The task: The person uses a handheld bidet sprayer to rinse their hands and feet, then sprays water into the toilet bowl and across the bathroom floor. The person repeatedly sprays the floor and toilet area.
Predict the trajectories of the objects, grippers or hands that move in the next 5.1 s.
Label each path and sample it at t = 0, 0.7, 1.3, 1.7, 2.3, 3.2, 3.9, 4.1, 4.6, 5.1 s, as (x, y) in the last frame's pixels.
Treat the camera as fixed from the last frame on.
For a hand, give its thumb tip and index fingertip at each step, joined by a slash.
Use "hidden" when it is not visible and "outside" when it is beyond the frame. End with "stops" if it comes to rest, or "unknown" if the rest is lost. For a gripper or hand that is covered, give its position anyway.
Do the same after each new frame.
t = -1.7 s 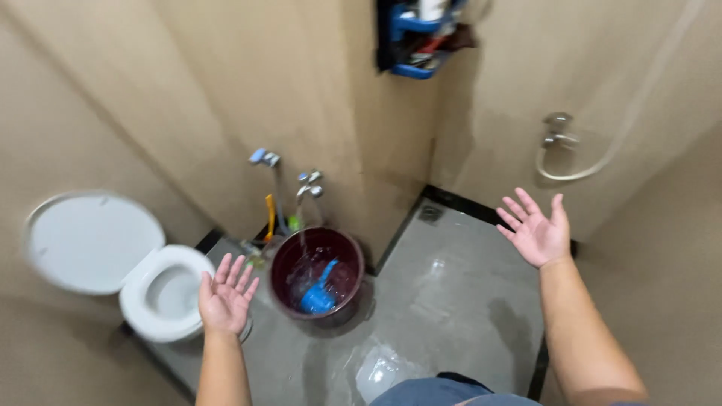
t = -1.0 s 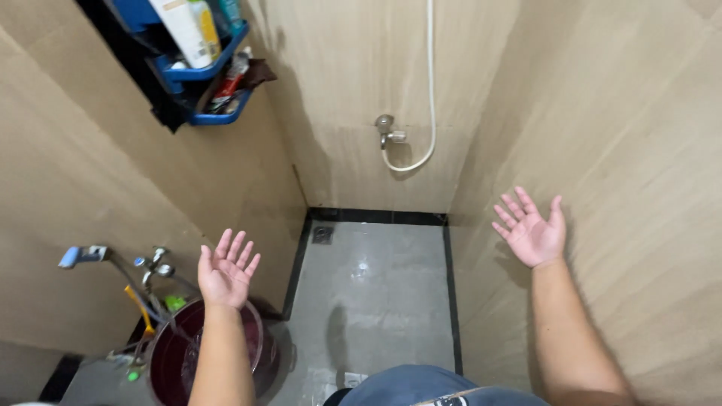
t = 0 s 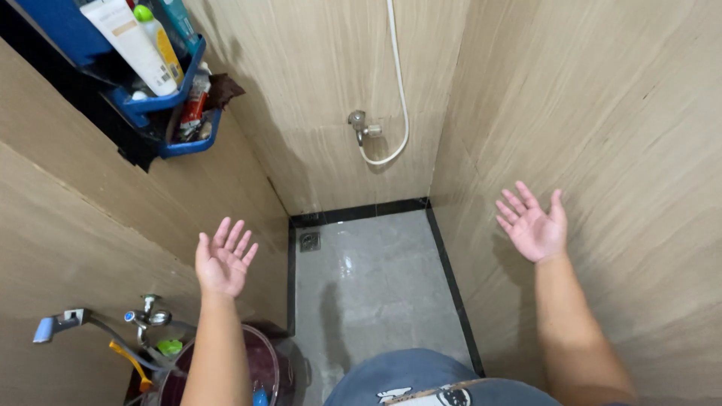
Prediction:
left hand: (201, 234)/(227, 219) (247, 232)/(271, 224) (316, 231)/(334, 244) (363, 264)/(368, 278) (231, 260)/(267, 235) (146, 309)/(167, 281) (346, 247)/(372, 234) (288, 231)/(323, 213) (204, 268)/(238, 242) (166, 264)/(202, 242)
right hand: (563, 191)/(520, 182) (518, 195)/(484, 195) (444, 218)/(430, 230) (391, 276)/(389, 280) (505, 190)/(457, 183) (576, 202)/(545, 193) (378, 295)/(357, 286) (415, 221)/(371, 228) (512, 199)/(473, 194) (531, 178)/(499, 176)

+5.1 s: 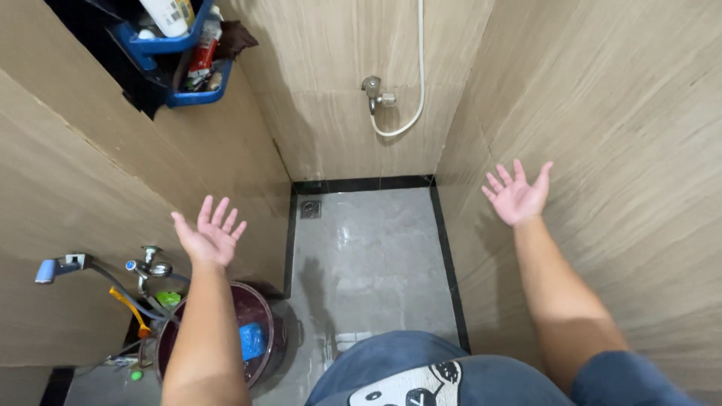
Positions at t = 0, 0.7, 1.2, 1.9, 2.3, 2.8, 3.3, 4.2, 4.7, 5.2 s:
left hand: (172, 214)/(208, 196) (190, 247)/(223, 226) outside/(212, 373) outside outside outside outside outside outside outside
right hand: (554, 162)/(518, 157) (541, 147)/(505, 149) (506, 175)/(475, 178) (404, 228)/(391, 238) (375, 241)/(368, 249) (340, 253)/(335, 261) (324, 273)/(330, 278) (335, 270)/(339, 276) (338, 266)/(342, 273) (316, 247)/(322, 257)

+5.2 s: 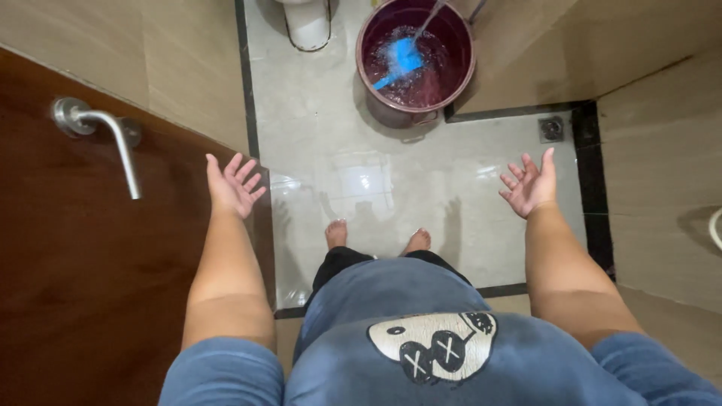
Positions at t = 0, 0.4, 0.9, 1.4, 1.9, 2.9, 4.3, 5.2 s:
left hand: (207, 154)/(238, 155) (267, 134)/(292, 136) (369, 92)/(383, 103) (431, 76)/(438, 92) (398, 89)/(412, 101) (216, 91)/(248, 97) outside outside
right hand: (555, 146)/(527, 155) (627, 163)/(587, 169) (720, 233)/(664, 222) outside/(682, 290) (711, 287)/(657, 275) (509, 63)/(482, 83) outside outside

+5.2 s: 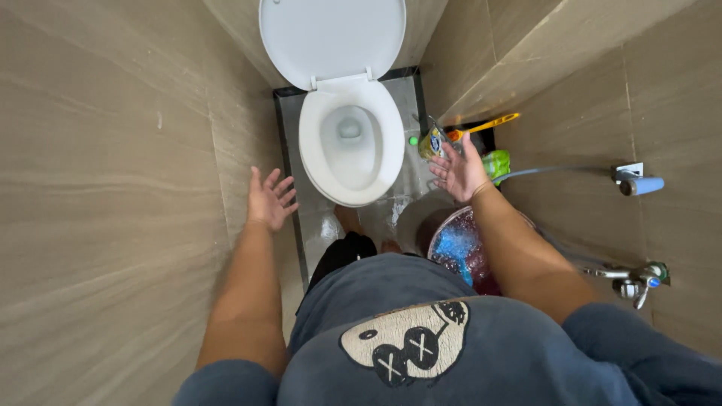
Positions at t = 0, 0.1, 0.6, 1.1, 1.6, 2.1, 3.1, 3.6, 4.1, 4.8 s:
blue handheld bidet sprayer: (642, 186) (642, 186) (642, 186) (642, 186) (642, 186) (623, 175) (372, 258) (449, 155) (522, 153) (497, 141)
left hand: (251, 167)/(276, 171) (251, 164)/(276, 169) (294, 173)/(304, 180) (411, 198)/(408, 201) (562, 255)/(551, 242) (598, 179)/(594, 159) (319, 193)/(326, 187) (303, 176)/(302, 167) (316, 167)/(317, 161) (385, 122)/(391, 100)
right hand: (470, 130)/(444, 143) (473, 132)/(445, 144) (582, 184)/(627, 211) (626, 264)/(673, 272) (639, 246)/(645, 261) (636, 277)/(663, 280) (377, 257)/(370, 236) (432, 154)/(451, 140) (497, 147)/(521, 143) (460, 125)/(501, 112)

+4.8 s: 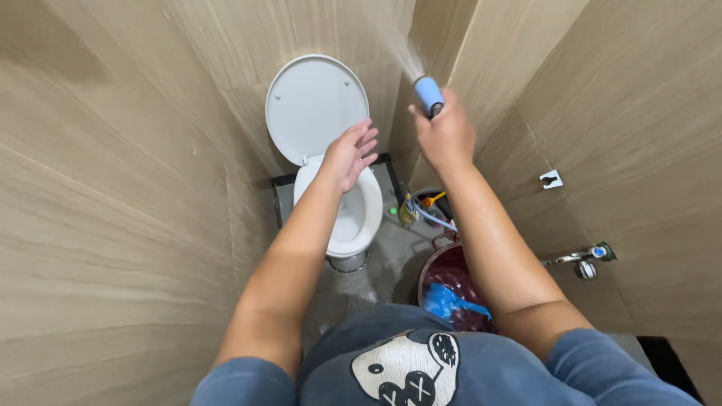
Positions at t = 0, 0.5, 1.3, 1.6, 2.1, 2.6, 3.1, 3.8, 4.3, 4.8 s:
blue handheld bidet sprayer: (430, 96) (450, 49) (319, 55) (299, 96) (291, 141) (280, 286) outside outside outside outside
left hand: (365, 129)/(368, 122) (376, 75)/(381, 73) (272, 63)/(264, 42) (251, 127)/(247, 115) (214, 179)/(203, 167) (236, 307)/(231, 295) outside outside outside outside
right hand: (412, 109)/(437, 102) (429, 64)/(463, 50) (309, 77)/(334, 61) (299, 113)/(298, 87) (291, 154)/(290, 140) (292, 275)/(301, 262) (315, 388)/(309, 373) outside outside outside

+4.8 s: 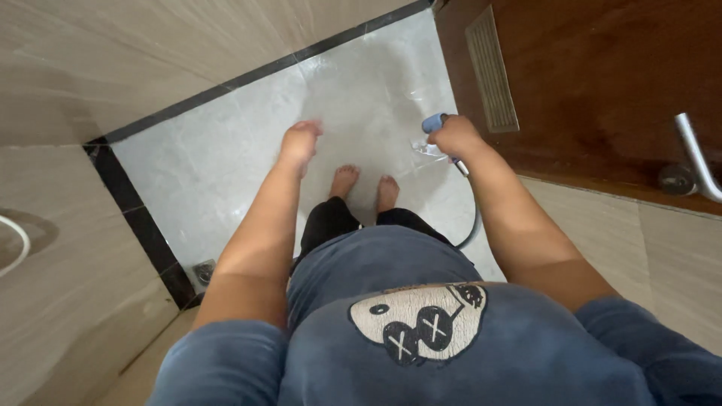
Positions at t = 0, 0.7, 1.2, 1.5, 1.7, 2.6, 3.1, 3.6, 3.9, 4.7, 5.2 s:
blue handheld bidet sprayer: (434, 124) (481, 89) (393, 86) (348, 103) (331, 110) (302, 136) (272, 162) (270, 147) (279, 152) (418, 62) (461, 24)
left hand: (320, 129)/(320, 124) (340, 133)/(339, 126) (309, 137)/(308, 132) (283, 145)/(280, 140) (256, 149)/(258, 146) (235, 173)/(232, 176) (219, 219)/(220, 221) (221, 222)/(222, 224) (223, 207)/(224, 208) (311, 59)/(311, 54) (352, 40)/(345, 34)
right hand: (422, 146)/(436, 141) (470, 105)/(473, 105) (390, 106)/(395, 98) (349, 119)/(354, 111) (333, 129)/(338, 120) (306, 155)/(309, 141) (280, 180)/(278, 167) (275, 165)/(277, 150) (286, 170)/(285, 157) (400, 79)/(420, 72) (442, 50)/(462, 32)

